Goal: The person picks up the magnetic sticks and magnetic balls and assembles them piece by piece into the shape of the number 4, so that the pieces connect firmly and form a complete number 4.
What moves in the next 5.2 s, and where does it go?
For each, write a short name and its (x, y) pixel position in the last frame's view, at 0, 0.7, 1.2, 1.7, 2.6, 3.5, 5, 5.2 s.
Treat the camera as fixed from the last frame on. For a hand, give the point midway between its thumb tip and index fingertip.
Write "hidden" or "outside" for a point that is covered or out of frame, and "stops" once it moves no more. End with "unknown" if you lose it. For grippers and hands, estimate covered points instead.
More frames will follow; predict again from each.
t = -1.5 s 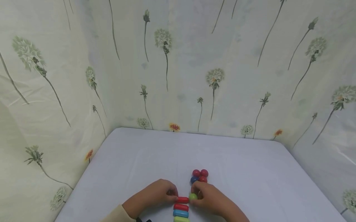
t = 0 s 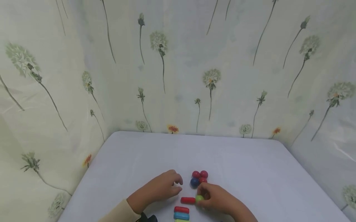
dark blue magnetic ball: (195, 183) (195, 183) (196, 185) (196, 185) (190, 186) (175, 191) stops
left hand: (189, 185) (200, 176) (200, 181) (202, 183) (198, 185) (182, 190) stops

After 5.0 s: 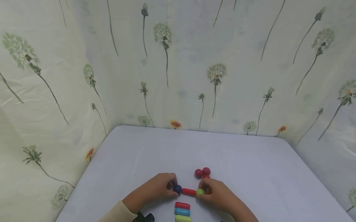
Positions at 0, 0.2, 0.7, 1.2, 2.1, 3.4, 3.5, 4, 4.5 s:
right hand: (204, 190) (202, 190) (202, 189) (202, 189) (194, 196) (189, 207) (188, 207) (188, 206) (187, 204)

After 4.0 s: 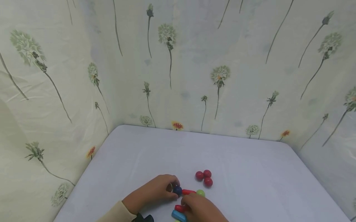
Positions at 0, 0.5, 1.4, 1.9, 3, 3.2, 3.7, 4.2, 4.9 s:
red magnetic stick: (180, 209) (180, 207) (186, 192) (187, 185) (179, 178) stops
right hand: (188, 209) (187, 207) (190, 191) (190, 184) (183, 178) (183, 179) (189, 171) (205, 169) (212, 168)

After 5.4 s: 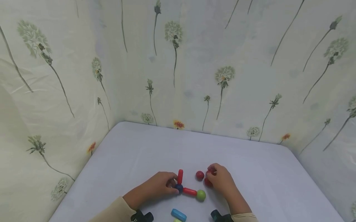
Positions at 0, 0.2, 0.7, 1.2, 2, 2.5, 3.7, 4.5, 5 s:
crimson magnetic ball: (211, 171) (211, 171) (207, 166) (192, 166) (183, 165) (183, 166) (181, 169) stops
right hand: (214, 170) (214, 170) (211, 162) (198, 161) (190, 160) (190, 161) (189, 169) (185, 189) (181, 209)

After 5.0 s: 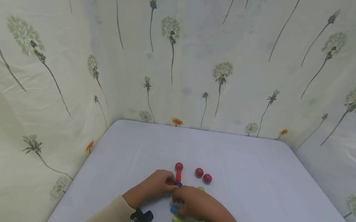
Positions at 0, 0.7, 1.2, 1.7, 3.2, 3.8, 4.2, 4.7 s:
light blue magnetic stick: (175, 210) (177, 209) (180, 199) (192, 178) (201, 177) (201, 177) stops
right hand: (180, 206) (181, 208) (185, 197) (197, 176) (206, 176) (207, 177) (207, 179) (207, 180)

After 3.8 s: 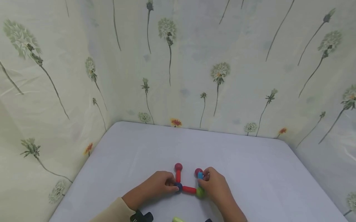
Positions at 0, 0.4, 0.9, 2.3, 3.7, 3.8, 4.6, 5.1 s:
right hand: (207, 177) (207, 179) (206, 180) (207, 187) (199, 191) (194, 200) (186, 216) (189, 217)

